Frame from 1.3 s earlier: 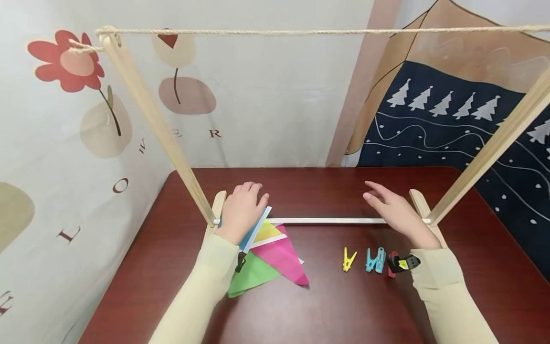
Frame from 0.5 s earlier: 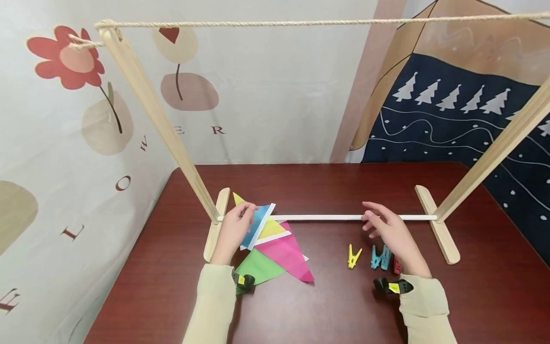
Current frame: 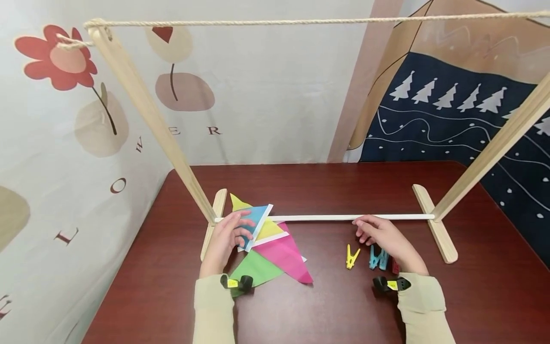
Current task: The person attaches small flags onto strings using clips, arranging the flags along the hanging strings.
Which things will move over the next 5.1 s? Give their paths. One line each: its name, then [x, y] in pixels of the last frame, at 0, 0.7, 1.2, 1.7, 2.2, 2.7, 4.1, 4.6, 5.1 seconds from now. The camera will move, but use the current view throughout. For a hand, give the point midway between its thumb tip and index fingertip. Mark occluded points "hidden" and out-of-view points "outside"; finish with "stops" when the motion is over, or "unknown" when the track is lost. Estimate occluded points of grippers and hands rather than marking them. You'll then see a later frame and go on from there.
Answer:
blue triangular flag: [255, 220] [255, 220] [255, 220] [255, 220] [248, 221] [252, 227] [253, 232] [252, 234] [258, 232]
yellow clothespin: [351, 258] [351, 258] [351, 258] [351, 258] [351, 258] [351, 258] [351, 258] [351, 258] [337, 275]
yellow triangular flag: [269, 229] [269, 229] [269, 229] [269, 229] [269, 229] [269, 229] [261, 238] stops
left hand: [239, 216] [230, 213] [235, 215] [247, 225] [248, 222] [247, 229] [249, 240] stops
right hand: [348, 224] [343, 238] [345, 240] [343, 243] [336, 247] [332, 249] [323, 244] [320, 249] [323, 249]

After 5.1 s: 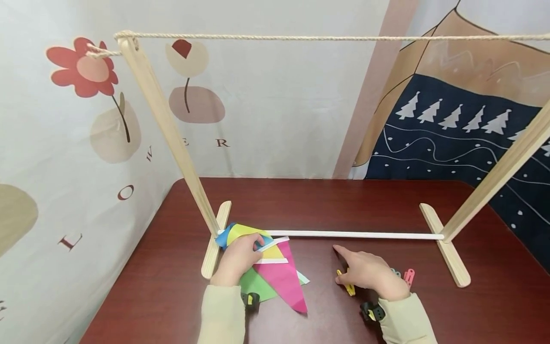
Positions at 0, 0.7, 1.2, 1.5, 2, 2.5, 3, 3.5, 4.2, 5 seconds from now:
yellow clothespin: [347, 285] [344, 270] [342, 260] [343, 257] [343, 255] [337, 254] [335, 255] stops
right hand: [329, 264] [332, 268] [334, 260] [333, 256] [332, 253] [330, 257] [330, 254] [331, 260] stops

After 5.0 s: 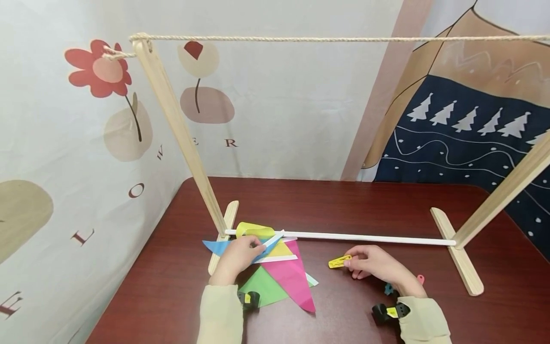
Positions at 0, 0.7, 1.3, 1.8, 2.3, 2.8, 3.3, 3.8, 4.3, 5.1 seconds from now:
blue triangular flag: [263, 248] [261, 248] [260, 254] [263, 261] [267, 251] [264, 255] [264, 254] [265, 255] [260, 252] [257, 249]
yellow clothespin: [340, 262] [341, 264] [339, 262] [340, 261] [340, 262] [339, 260] [341, 255] [337, 256] [341, 254] [343, 245]
left hand: [255, 250] [247, 244] [250, 251] [254, 258] [254, 249] [253, 245] [254, 245] [253, 246] [248, 242] [239, 238]
right hand: [337, 263] [338, 265] [337, 265] [338, 264] [338, 263] [337, 261] [338, 257] [333, 256] [337, 256] [339, 247]

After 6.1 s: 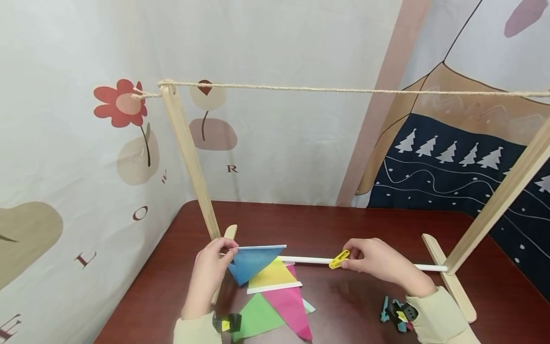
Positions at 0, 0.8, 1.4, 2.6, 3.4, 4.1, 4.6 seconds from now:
blue triangular flag: [251, 262] [248, 256] [243, 248] [222, 227] [219, 206] [214, 176] [210, 161]
yellow clothespin: [339, 259] [337, 252] [334, 243] [329, 230] [323, 212] [311, 198] [305, 187]
left hand: [229, 250] [224, 243] [216, 236] [201, 212] [190, 189] [182, 149] [174, 131]
right hand: [335, 261] [333, 253] [330, 244] [325, 231] [320, 216] [310, 201] [302, 189]

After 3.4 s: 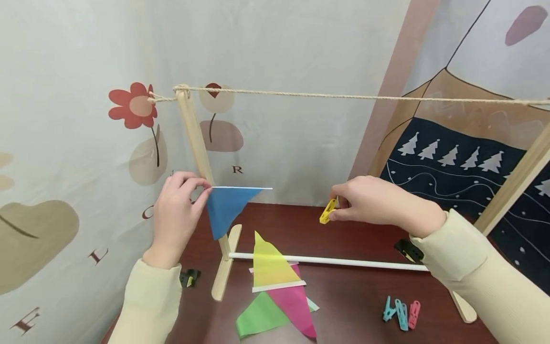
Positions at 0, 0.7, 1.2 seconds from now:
blue triangular flag: [228, 205] [224, 177] [221, 163]
yellow clothespin: [328, 212] [318, 199] [312, 188]
left hand: [200, 189] [194, 151] [187, 133]
right hand: [325, 216] [317, 202] [309, 190]

